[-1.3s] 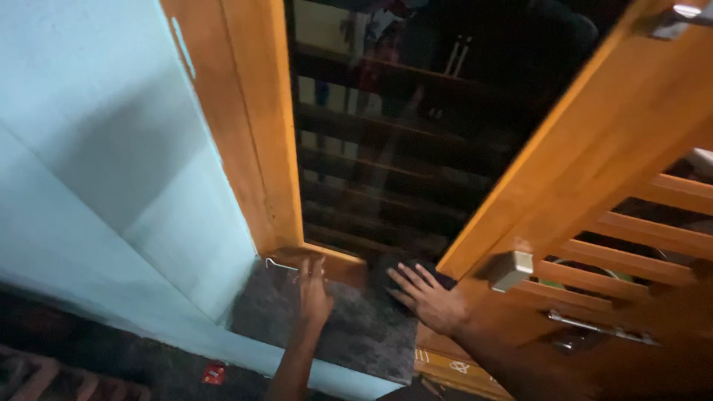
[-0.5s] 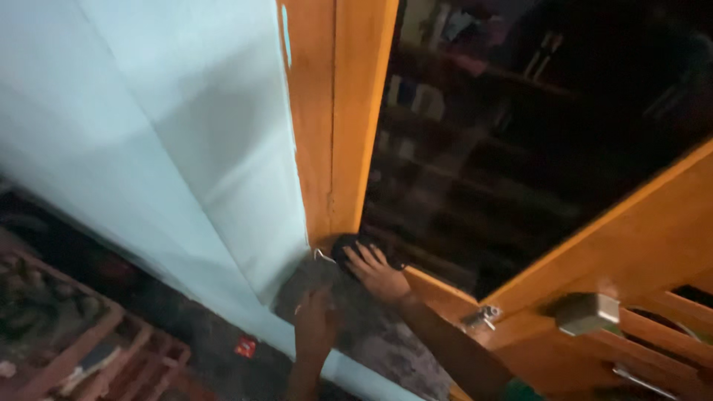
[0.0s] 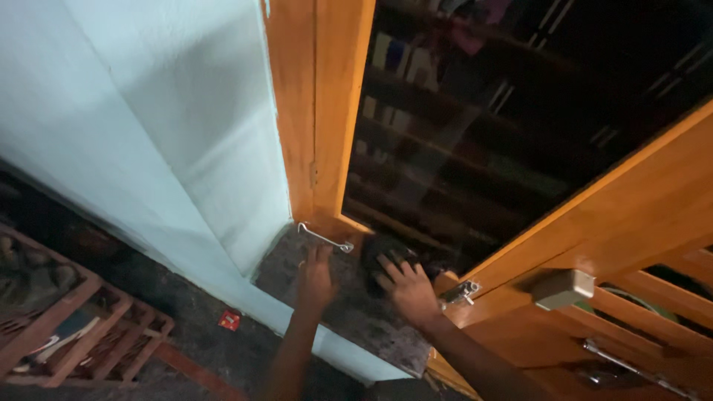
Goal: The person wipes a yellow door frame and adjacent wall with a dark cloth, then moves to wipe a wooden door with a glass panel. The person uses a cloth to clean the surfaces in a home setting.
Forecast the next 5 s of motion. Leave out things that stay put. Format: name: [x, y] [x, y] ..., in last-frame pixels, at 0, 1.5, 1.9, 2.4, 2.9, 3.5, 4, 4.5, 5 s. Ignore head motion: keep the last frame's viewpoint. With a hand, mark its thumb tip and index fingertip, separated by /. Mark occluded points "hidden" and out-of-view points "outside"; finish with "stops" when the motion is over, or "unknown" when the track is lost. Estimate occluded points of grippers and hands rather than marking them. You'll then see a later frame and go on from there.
dark cleaning cloth: [396, 263] [365, 299] [416, 329] [426, 299] [315, 236] [355, 268] [269, 211] [265, 215] [329, 264]
left hand: [332, 269]/[329, 245] [343, 313]/[343, 298] [362, 317]/[363, 298] [337, 292]/[329, 260] [305, 287]/[297, 258] [315, 302]/[281, 258] [307, 302]/[273, 257] [304, 301]/[273, 259] [304, 309]/[269, 266]
right hand: [392, 300]/[378, 274] [356, 328]/[351, 301] [401, 362]/[407, 327] [430, 334]/[414, 304] [320, 266]/[305, 244] [363, 302]/[352, 278] [275, 239]/[262, 211] [268, 240]/[262, 221] [344, 299]/[335, 279]

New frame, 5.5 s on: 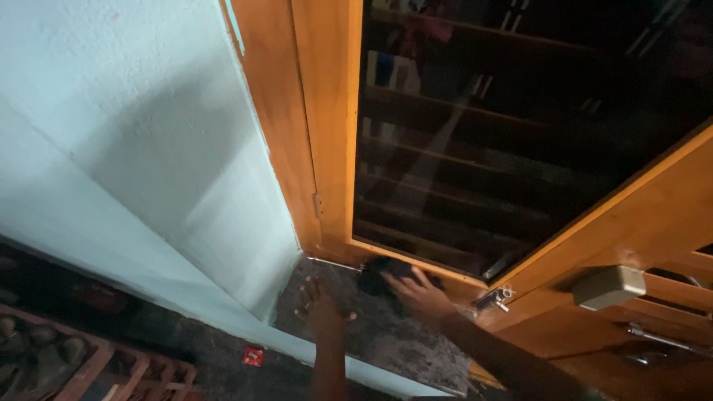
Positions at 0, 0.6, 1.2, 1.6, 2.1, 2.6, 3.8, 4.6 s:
dark cleaning cloth: [392, 276] [423, 296] [370, 260] [442, 292] [531, 250] [488, 251] [446, 153] [399, 124]
left hand: [355, 317]/[315, 276] [359, 318]/[327, 277] [356, 315]/[322, 273] [357, 315]/[324, 275] [435, 269]/[430, 245] [422, 276]/[424, 255] [401, 276]/[402, 253] [387, 278]/[383, 260]
right hand: [414, 309]/[401, 294] [437, 335]/[429, 308] [386, 285]/[364, 262] [455, 321]/[432, 300] [521, 274]/[511, 250] [494, 273]/[475, 254] [445, 178]/[432, 155] [415, 161]/[391, 137]

